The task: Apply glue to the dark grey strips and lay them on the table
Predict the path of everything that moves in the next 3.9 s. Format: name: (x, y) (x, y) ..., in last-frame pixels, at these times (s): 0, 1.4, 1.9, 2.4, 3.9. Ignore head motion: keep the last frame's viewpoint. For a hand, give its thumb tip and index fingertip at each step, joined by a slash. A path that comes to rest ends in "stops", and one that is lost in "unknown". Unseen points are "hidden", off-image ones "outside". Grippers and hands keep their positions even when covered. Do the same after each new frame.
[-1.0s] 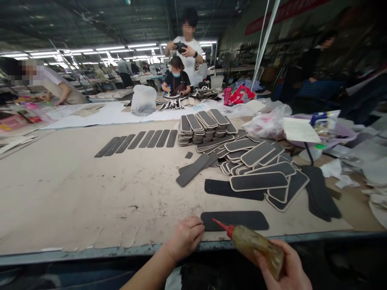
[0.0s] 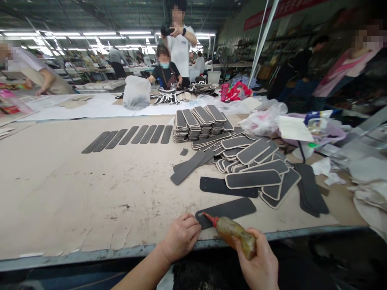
glue bottle with red nozzle: (233, 234) (236, 236) (238, 246) (278, 239) (287, 228)
right hand: (238, 238)/(245, 232) (241, 239)/(248, 232) (242, 248)/(249, 241) (281, 241)/(292, 239) (292, 229)/(302, 230)

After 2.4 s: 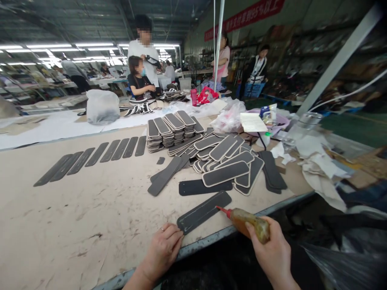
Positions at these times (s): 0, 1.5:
glue bottle with red nozzle: (248, 223) (254, 211)
right hand: (249, 224)/(259, 220) (257, 211)/(265, 209)

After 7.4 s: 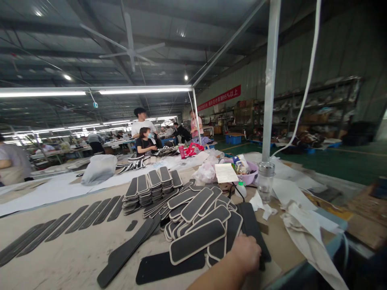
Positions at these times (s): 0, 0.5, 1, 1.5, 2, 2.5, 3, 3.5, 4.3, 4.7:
dark grey strip: (250, 226) (232, 255) outside outside outside outside outside outside outside outside
left hand: (260, 260)/(255, 258) (203, 270)/(206, 269) outside outside outside outside outside outside outside outside

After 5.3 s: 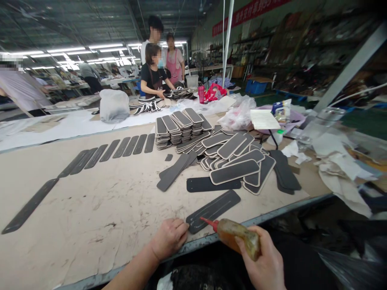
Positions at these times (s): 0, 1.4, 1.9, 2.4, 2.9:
glue bottle with red nozzle: (236, 237) (269, 219) (254, 228) (268, 221) (265, 211)
right hand: (241, 237)/(247, 231) (272, 220)/(280, 217) (259, 228)/(265, 224) (271, 222)/(279, 219) (268, 212)/(277, 209)

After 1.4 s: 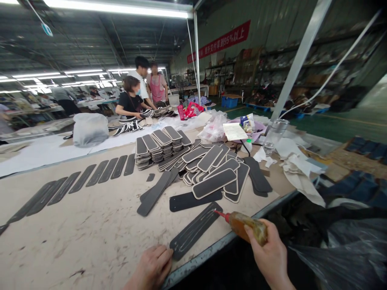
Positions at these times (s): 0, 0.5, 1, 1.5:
glue bottle with red nozzle: (246, 227) (233, 239) (244, 230) (241, 220)
right hand: (247, 227)/(254, 223) (237, 238)/(242, 233) (246, 230)/(254, 225) (243, 220)/(251, 216)

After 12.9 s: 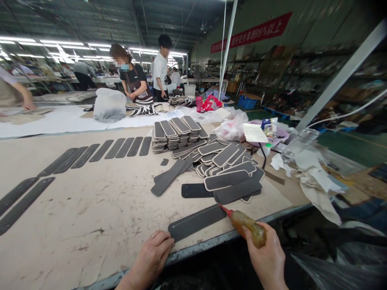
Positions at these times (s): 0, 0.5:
glue bottle with red nozzle: (246, 226) (203, 241)
right hand: (247, 229)/(257, 224) (207, 243)/(214, 233)

